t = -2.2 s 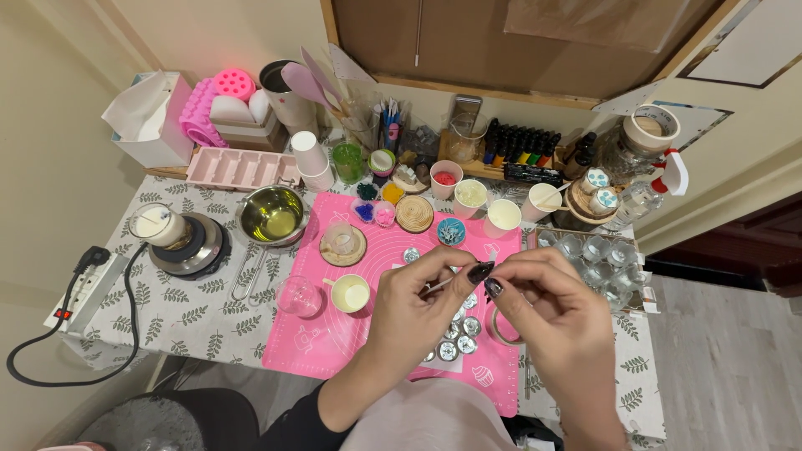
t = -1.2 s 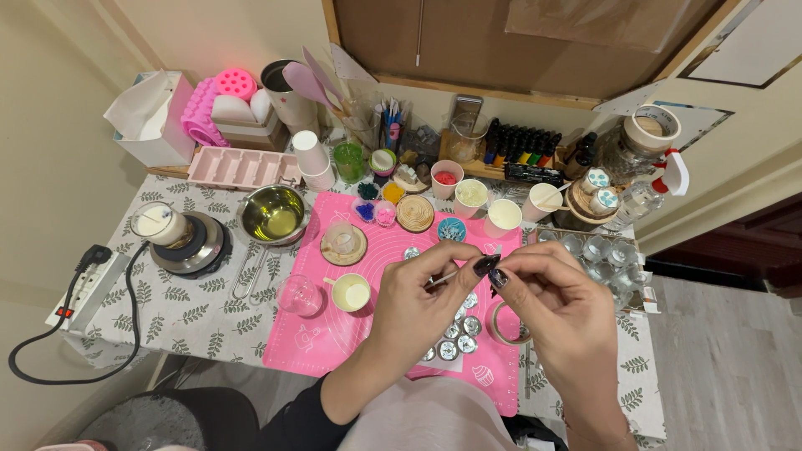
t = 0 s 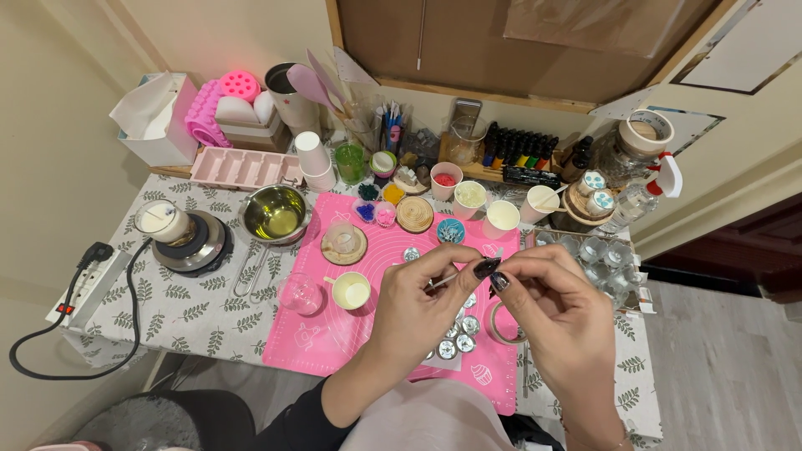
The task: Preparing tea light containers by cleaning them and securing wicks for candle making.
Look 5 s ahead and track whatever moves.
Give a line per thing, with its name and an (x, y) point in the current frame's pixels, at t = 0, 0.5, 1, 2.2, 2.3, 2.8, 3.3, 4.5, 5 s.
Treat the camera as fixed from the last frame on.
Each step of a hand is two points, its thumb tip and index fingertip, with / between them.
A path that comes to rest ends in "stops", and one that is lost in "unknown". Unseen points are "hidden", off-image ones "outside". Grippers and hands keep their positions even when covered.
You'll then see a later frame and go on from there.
small piece of white double-sided tape: hidden hidden hidden hidden (490, 262) (488, 264) (485, 261) (477, 261) (453, 276)
left hand: (481, 269)/(479, 266) (484, 268)/(480, 262) (484, 266)/(480, 261) (477, 258)/(474, 251) (475, 259)/(475, 249) (476, 260)/(475, 256) (474, 264)/(471, 262) (409, 256)/(406, 236) (444, 292)/(441, 284)
right hand: (502, 285)/(500, 273) (504, 286)/(501, 274) (504, 284)/(501, 271) (500, 274)/(497, 263) (498, 275)/(495, 262) (489, 275)/(497, 257) (491, 274)/(496, 258) (495, 263)/(491, 252) (470, 280)/(465, 269)

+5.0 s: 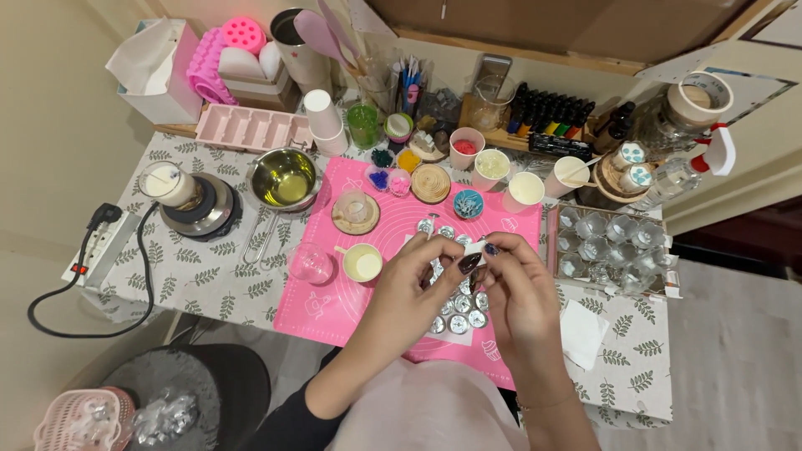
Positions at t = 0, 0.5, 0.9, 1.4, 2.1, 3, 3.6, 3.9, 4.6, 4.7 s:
white candle wick with metal tab: hidden hidden (397, 205) (398, 208) (409, 258) (419, 228) (411, 225) (422, 228) stops
small piece of white double-sided tape: (475, 251) (461, 245) (464, 244) (458, 249) (465, 247) (460, 252) (455, 251) (456, 249) stops
left hand: (465, 269)/(462, 260) (439, 251)/(445, 249) (425, 235)/(439, 234) (434, 247)/(439, 244) (428, 269)/(445, 251) (432, 279)/(446, 256) (438, 276)/(441, 248) (437, 271)/(444, 242) (440, 274)/(447, 253) (440, 275)/(447, 254)
right hand: (494, 255)/(488, 243) (487, 245)/(473, 238) (493, 240)/(486, 231) (485, 240)/(480, 235) (494, 245)/(490, 233) (482, 244)/(480, 232) (476, 260)/(475, 242) stops

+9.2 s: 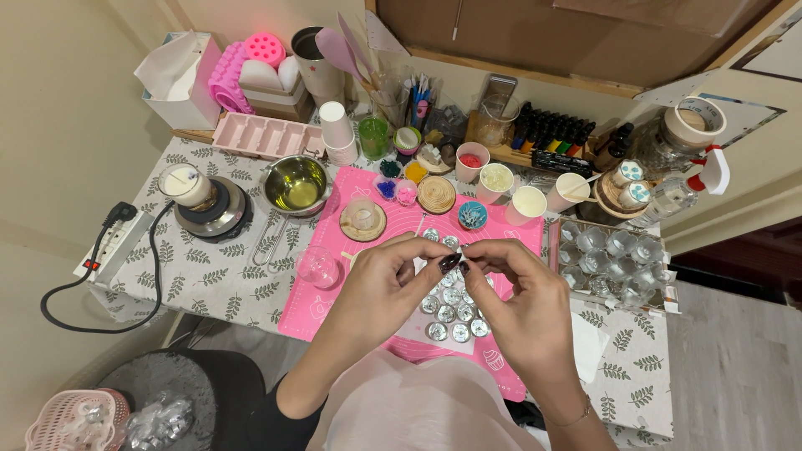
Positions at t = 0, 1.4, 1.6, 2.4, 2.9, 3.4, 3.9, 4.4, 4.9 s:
white candle wick with metal tab: (419, 231) (410, 219) (412, 220) (410, 219) (396, 221) (405, 232) (416, 231) (437, 222) hidden
small piece of white double-sided tape: (459, 253) (457, 253) (458, 254) (459, 255) (445, 252) (452, 263) (469, 263) (509, 267) (616, 363)
left hand: (441, 270)/(449, 259) (448, 250)/(443, 244) (448, 249)/(444, 245) (448, 251)/(441, 250) (432, 254)/(428, 249) (437, 267)/(434, 255) (451, 269)/(445, 255) (470, 259)/(465, 247) (543, 314)/(542, 308)
right hand: (470, 271)/(471, 251) (465, 271)/(466, 247) (464, 273)/(467, 250) (463, 278)/(469, 251) (457, 277)/(452, 259) (460, 276)/(459, 264) (483, 269)/(479, 259) (529, 275)/(520, 274) (637, 370)/(629, 362)

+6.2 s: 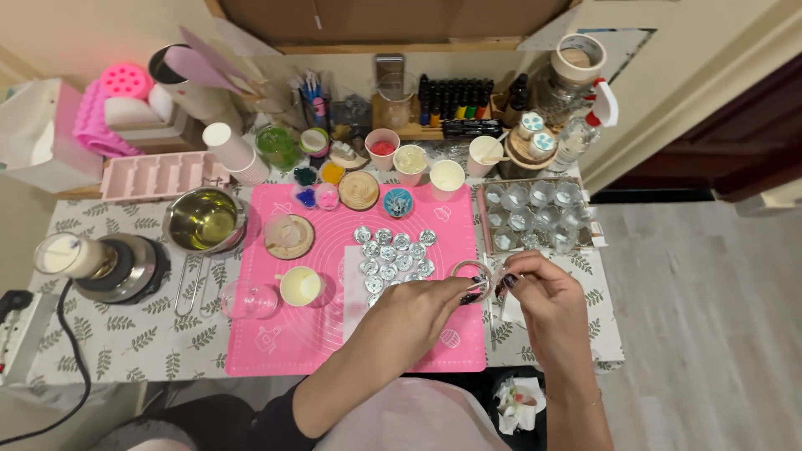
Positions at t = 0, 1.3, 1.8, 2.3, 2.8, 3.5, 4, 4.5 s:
white candle wick with metal tab: hidden (447, 280) (444, 274) (435, 268) (428, 263) (418, 271) (415, 278) (336, 297)
small piece of white double-sided tape: (497, 272) (462, 273) (455, 267) (445, 260) hidden hidden hidden hidden
left hand: (458, 300)/(467, 285) (435, 300)/(428, 305) (437, 288)/(433, 290) (425, 280)/(419, 286) (415, 273)/(413, 279) (407, 283)/(410, 283) (395, 290)/(397, 291) (318, 317)/(315, 322)
right hand: (512, 281)/(510, 276) (471, 293)/(471, 277) (462, 285)/(467, 249) (460, 282)/(459, 244) (465, 275)/(444, 254) (446, 278)/(432, 259) (435, 284)/(422, 261) (342, 300)/(334, 283)

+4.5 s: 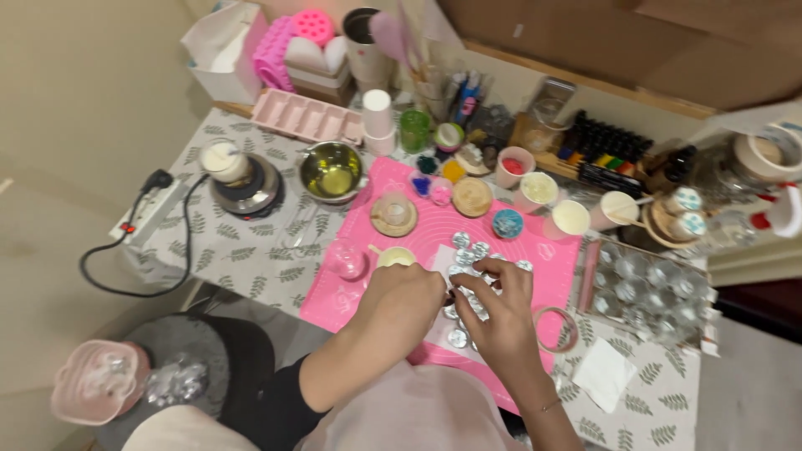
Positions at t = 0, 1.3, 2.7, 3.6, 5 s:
white candle wick with metal tab: (454, 291) (333, 215) (353, 236) (373, 250) hidden
clear glass candle cup: (346, 261) (346, 261) (345, 263) (361, 266) (324, 221)
left hand: (429, 301)/(424, 305) (305, 210)/(327, 214) (306, 229)/(312, 194) (348, 275)/(338, 235) (257, 158)/(316, 185)
right hand: (457, 296)/(458, 277) (331, 224)/(335, 216) (337, 241)/(340, 233) (359, 251)/(360, 248) (366, 268)/(356, 254)

